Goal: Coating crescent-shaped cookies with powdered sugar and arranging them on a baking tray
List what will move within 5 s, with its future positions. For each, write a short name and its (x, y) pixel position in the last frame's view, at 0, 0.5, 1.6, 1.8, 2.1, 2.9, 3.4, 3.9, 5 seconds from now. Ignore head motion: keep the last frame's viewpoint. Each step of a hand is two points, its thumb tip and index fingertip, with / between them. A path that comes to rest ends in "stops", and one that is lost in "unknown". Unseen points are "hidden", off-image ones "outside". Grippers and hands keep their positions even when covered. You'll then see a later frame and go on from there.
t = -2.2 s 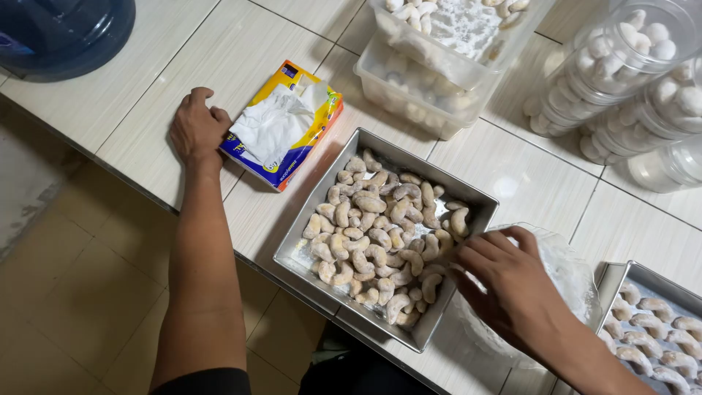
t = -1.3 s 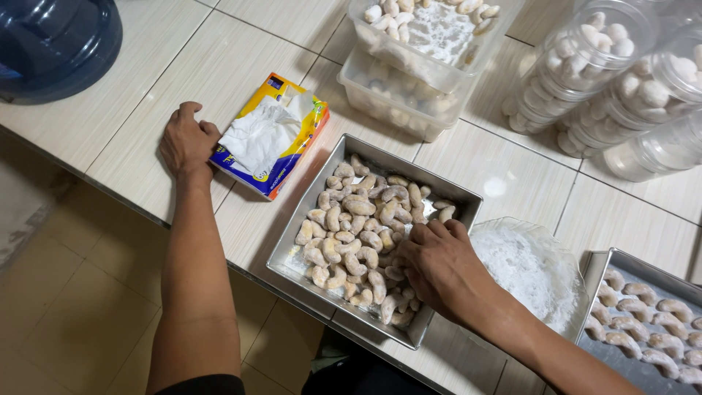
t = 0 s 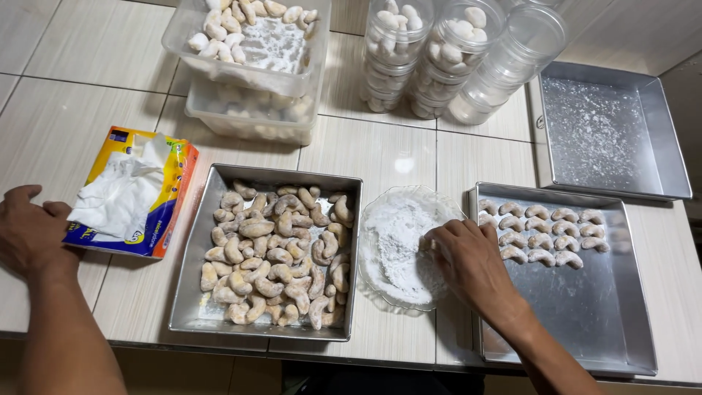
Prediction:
crescent cookie: (428, 246) (411, 271) (399, 269) (407, 271) (419, 263) (415, 270) (415, 271) (404, 272) (402, 271)
right hand: (437, 253)/(431, 245) (420, 271)/(417, 275) (409, 277)/(405, 271) (413, 283)/(402, 269) (420, 276)/(412, 254) (425, 290)/(419, 274) (422, 289)/(416, 263) (404, 279)/(402, 270) (423, 285)/(408, 266)

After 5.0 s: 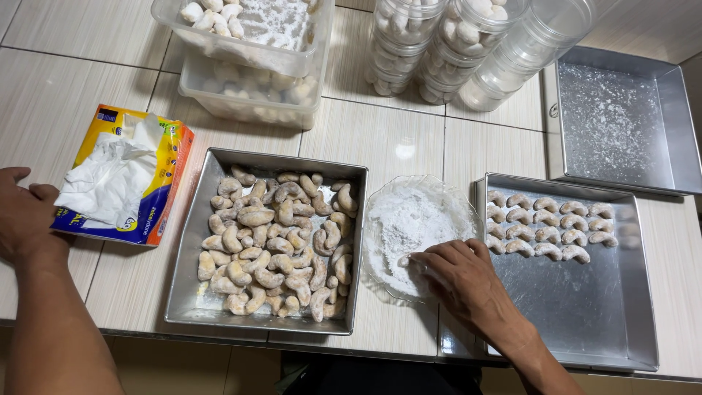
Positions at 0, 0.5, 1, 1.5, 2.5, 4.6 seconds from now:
crescent cookie: (407, 262) (416, 264) (413, 264) (414, 265) (418, 263) (451, 253)
left hand: (33, 189)/(26, 171) (34, 191)/(25, 172) (34, 190)/(27, 172) (35, 190)/(29, 172) (34, 191)/(27, 172) (70, 189)/(54, 185)
right hand: (428, 277)/(413, 258) (425, 275)/(423, 265) (419, 277)/(419, 260) (415, 264)/(423, 261) (437, 271)/(421, 256) (449, 265)/(445, 247)

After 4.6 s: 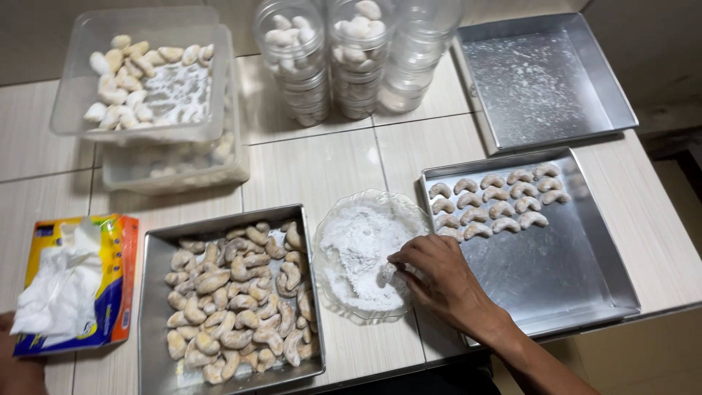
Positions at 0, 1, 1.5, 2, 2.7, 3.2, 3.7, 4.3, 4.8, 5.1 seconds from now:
crescent cookie: (391, 269) (557, 211) (556, 210) (554, 216) stops
crescent cookie: hidden hidden hidden hidden hidden hidden (233, 308) (311, 259) (392, 252) (389, 257)
right hand: (402, 275)/(391, 261) (569, 218)/(569, 208) (568, 219)/(566, 207) (487, 239)/(479, 233) (336, 271)/(336, 268) (258, 318)/(254, 310) (260, 316)/(253, 308) (321, 263)/(314, 254) (404, 255)/(399, 252) (403, 262)/(396, 257)

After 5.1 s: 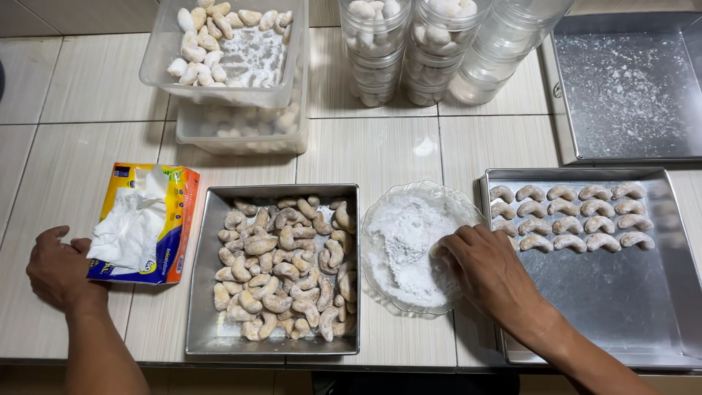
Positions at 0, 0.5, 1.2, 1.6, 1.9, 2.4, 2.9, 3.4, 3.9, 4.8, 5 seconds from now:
crescent cookie: (437, 252) (423, 272) (409, 274) (415, 275) (412, 279) (417, 280) (412, 277) (411, 278) (412, 277) (421, 276) (418, 275)
right hand: (451, 260)/(445, 254) (434, 285)/(425, 278) (425, 281)/(424, 277) (428, 279)/(418, 274) (432, 284)/(410, 277) (448, 287)/(427, 280) (420, 287)/(415, 279) (420, 288)/(412, 280) (433, 288)/(416, 278) (444, 281)/(427, 275) (438, 284)/(423, 274)

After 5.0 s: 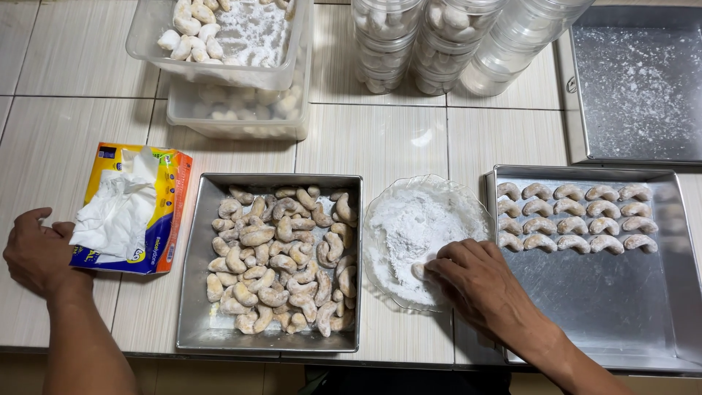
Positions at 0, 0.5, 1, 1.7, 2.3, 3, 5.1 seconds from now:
crescent cookie: (420, 270) (416, 271) (419, 278) (417, 278) (418, 270) (416, 271) (510, 263)
right hand: (440, 280)/(425, 269) (430, 282)/(429, 276) (432, 289)/(430, 281) (431, 291)/(420, 279) (431, 277)/(426, 263) (425, 274)/(426, 267) (516, 272)/(519, 258)

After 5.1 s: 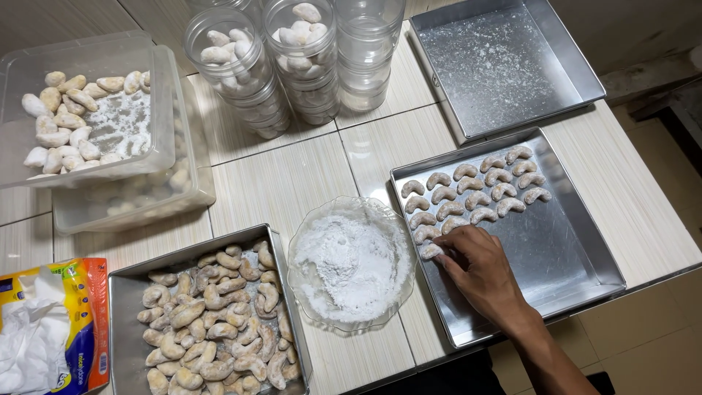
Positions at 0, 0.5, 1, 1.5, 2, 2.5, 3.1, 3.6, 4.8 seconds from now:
crescent cookie: hidden hidden hidden hidden hidden (221, 320) (359, 271) (362, 278) (342, 298)
right hand: (438, 257)/(436, 243) (434, 256)/(431, 244) (434, 255)/(424, 240) (344, 299)/(335, 297) (244, 336)/(244, 325) (243, 329)/(242, 321) (366, 277)/(359, 270) (374, 281)/(366, 279) (352, 300)/(346, 299)

